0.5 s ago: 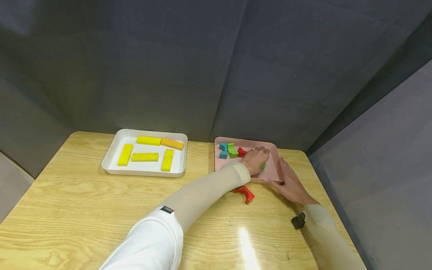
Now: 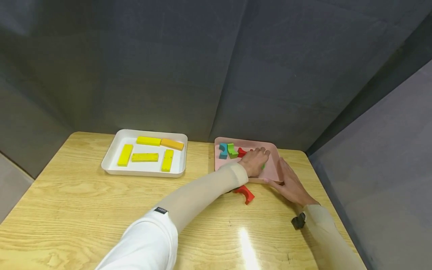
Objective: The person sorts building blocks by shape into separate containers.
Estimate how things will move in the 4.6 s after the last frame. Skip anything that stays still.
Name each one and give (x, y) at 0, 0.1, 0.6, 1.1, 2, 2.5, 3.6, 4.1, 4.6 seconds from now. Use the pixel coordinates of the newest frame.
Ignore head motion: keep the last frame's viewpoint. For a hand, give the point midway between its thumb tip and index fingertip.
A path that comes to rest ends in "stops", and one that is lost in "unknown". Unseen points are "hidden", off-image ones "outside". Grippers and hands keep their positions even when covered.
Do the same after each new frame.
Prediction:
left hand: (270, 160) (270, 160) (276, 166) (275, 174) (248, 193) (256, 196) (254, 196) (252, 196) (250, 191)

